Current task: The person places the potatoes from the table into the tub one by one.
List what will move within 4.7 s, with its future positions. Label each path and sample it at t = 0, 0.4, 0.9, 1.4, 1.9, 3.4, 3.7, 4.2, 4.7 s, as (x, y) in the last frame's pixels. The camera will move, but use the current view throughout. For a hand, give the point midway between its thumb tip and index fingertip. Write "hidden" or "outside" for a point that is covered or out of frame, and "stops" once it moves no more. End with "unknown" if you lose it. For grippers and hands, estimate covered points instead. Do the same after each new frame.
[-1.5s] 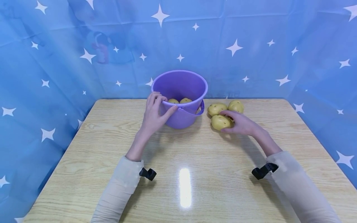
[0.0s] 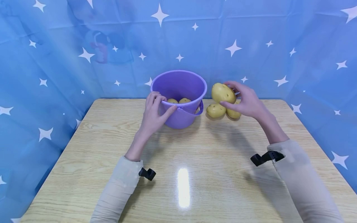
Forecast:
large yellow potato: (223, 94) (217, 84) (204, 81) (196, 83) (191, 84) (182, 94) stops
right hand: (227, 93) (221, 84) (208, 81) (199, 83) (193, 84) (214, 85) (219, 86) (229, 88) (233, 92)

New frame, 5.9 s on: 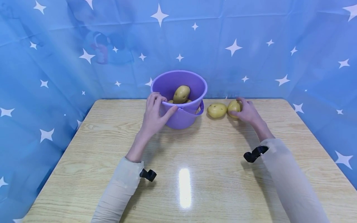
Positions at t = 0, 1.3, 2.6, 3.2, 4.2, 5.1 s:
yellow potato: (235, 109) (240, 101) (231, 83) (218, 78) (195, 83) (185, 102)
right hand: (238, 105) (244, 100) (233, 82) (221, 76) (198, 83) (200, 89)

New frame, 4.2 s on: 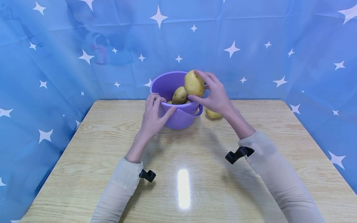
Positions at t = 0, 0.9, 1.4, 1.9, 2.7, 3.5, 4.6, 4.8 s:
yellow potato: (194, 84) (183, 102) stops
right hand: (197, 84) (199, 89) (207, 87) (216, 87) (220, 98) (216, 109) stops

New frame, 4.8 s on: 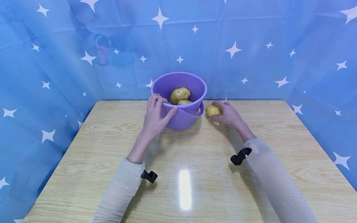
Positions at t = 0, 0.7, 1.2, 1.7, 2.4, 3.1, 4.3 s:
yellow potato: (214, 111) (220, 99) (222, 91) (220, 84) (206, 81) (188, 88) (179, 101)
right hand: (215, 111) (221, 98) (224, 89) (220, 83) (207, 80) (188, 88) (189, 91)

